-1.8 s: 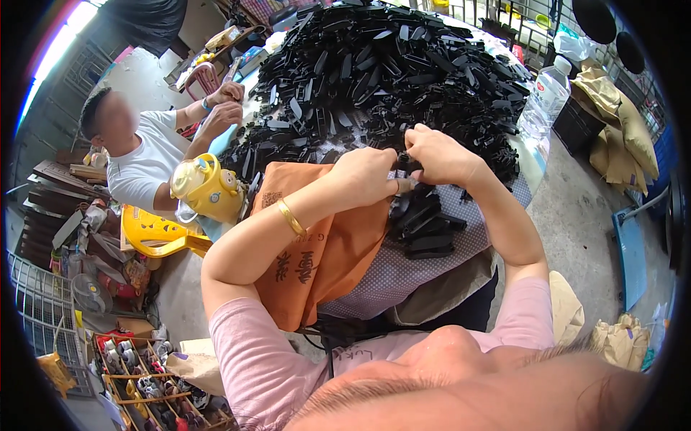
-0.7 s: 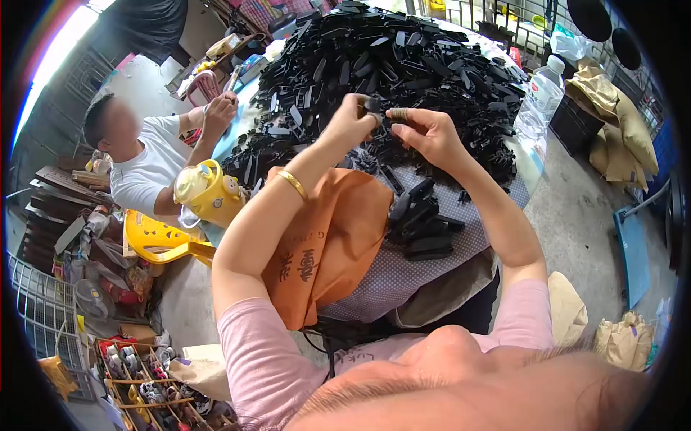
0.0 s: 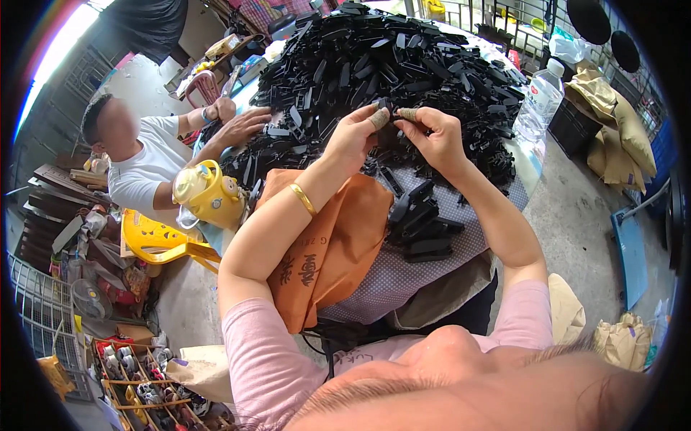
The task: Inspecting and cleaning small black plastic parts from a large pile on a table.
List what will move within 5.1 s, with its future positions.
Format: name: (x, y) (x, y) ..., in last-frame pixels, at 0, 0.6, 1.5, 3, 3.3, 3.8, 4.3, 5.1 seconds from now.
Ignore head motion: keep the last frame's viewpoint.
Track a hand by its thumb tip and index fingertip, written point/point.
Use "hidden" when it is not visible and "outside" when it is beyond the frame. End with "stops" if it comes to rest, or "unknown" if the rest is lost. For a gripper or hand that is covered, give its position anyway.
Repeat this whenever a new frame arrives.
bunch of black plastic parts: (422, 223) (422, 223) (422, 223) (439, 261) (459, 269) (449, 274) hidden hidden
small black plastic part: (389, 115) (391, 123) (380, 133) hidden hidden hidden hidden hidden
left hand: (380, 110)/(388, 106) (380, 110)/(387, 108) (382, 110)/(378, 116) (419, 282)/(423, 244) (437, 286)/(461, 254) (437, 319)/(445, 304) (228, 219)/(231, 206) (256, 215)/(252, 207)
right hand: (400, 125)/(400, 114) (400, 121)/(401, 111) (390, 148)/(390, 142) (426, 286)/(441, 225) (447, 283)/(479, 265) (453, 276)/(454, 262) (450, 281)/(449, 269) (422, 298)/(424, 291)

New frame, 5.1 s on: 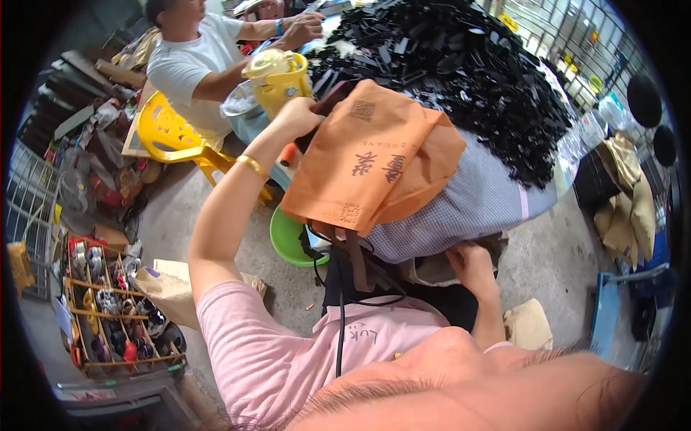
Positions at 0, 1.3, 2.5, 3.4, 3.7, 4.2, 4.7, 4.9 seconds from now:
smartphone in dark red case: (323, 111) (448, 239) stops
left hand: (318, 122)/(313, 115) (425, 225)/(445, 228) stops
right hand: (449, 254)/(451, 249) (470, 271)/(478, 249) (473, 265)/(480, 246) (434, 295)/(479, 266) (452, 249)/(478, 216) (446, 238)/(468, 203) (470, 283)/(475, 264) (462, 287)/(462, 271)

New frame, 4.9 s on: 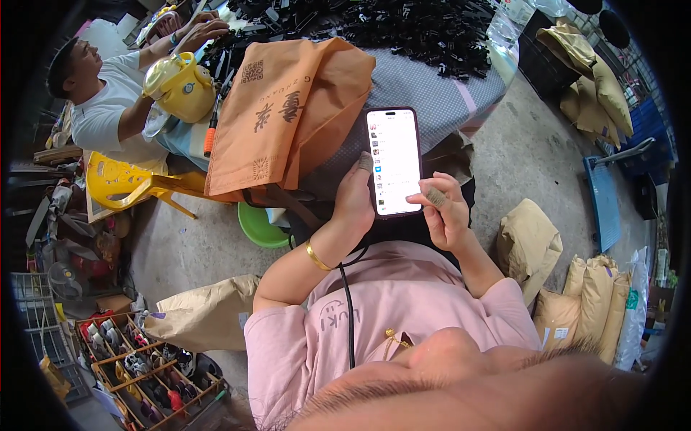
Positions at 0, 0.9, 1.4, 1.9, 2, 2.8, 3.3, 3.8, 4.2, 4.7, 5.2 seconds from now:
smartphone in dark red case: (394, 162) (397, 157) (396, 132) (394, 130) (395, 130) (401, 121) (401, 105) stops
left hand: (366, 153)/(386, 149) (367, 155)/(394, 146) (368, 158)/(387, 151) (371, 157)/(386, 153) (371, 158)/(385, 154) (379, 160)/(392, 158) (228, 362)/(261, 347) (295, 41)/(296, 34) (355, 49)/(345, 48) stops
right hand: (429, 205)/(420, 187) (403, 215)/(439, 164) (402, 185)/(437, 143) (418, 175)/(441, 137) (423, 167)/(438, 132) (404, 168)/(429, 107) (430, 112)/(437, 72) (426, 89)/(416, 65) (428, 100)/(416, 77) (415, 136)/(400, 109) (435, 103)/(424, 76)

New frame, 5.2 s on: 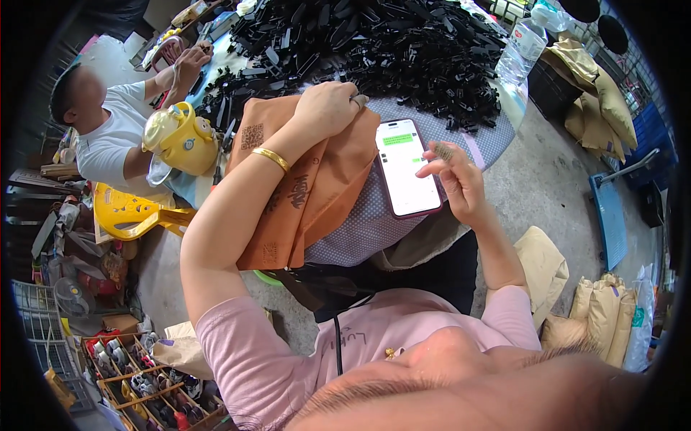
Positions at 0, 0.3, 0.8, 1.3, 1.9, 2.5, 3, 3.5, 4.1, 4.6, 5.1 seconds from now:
left hand: (361, 100)/(348, 101) (359, 101)/(348, 101) (360, 101)/(349, 101) (358, 101)/(349, 101) (358, 100)/(348, 101) (358, 101)/(348, 102) (361, 100)/(347, 102) (362, 95)/(348, 99) (365, 59)/(371, 45) (357, 69)/(362, 49) (349, 59)/(349, 54)
right hand: (442, 169)/(431, 139) (429, 176)/(416, 147) (420, 185)/(406, 156) (419, 188)/(405, 158) (438, 191)/(424, 165) (425, 207)/(411, 170) (413, 193)/(399, 154) (437, 185)/(431, 135) (428, 123)/(424, 102) (389, 52)/(391, 49) (389, 82)/(385, 72)

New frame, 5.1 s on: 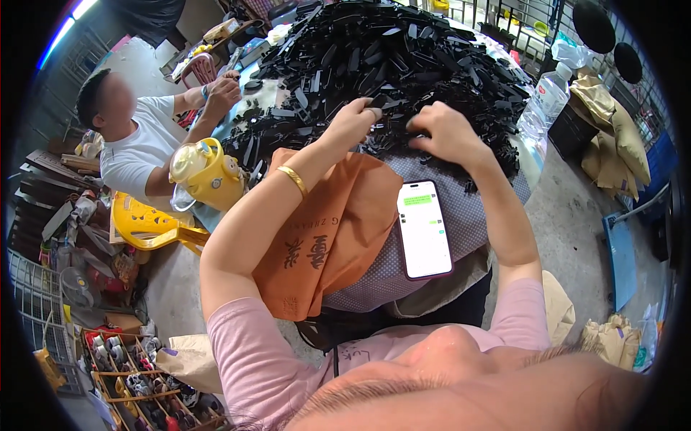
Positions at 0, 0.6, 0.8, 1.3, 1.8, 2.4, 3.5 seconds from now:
small black plastic part: hidden (382, 111) (378, 106) (389, 112) (388, 113) (391, 129) (402, 122)
left hand: (378, 113)/(378, 105) (375, 112)/(378, 108) (383, 108)/(389, 102) (378, 104)/(389, 107) (382, 106)/(391, 105) (390, 108)/(376, 110) (398, 117)/(386, 115)
right hand: (415, 138)/(412, 127) (407, 105)/(403, 96) (409, 104)/(400, 99) (403, 107)/(394, 103) (402, 115)/(402, 104) (392, 138)/(395, 134) (406, 133)/(412, 128)

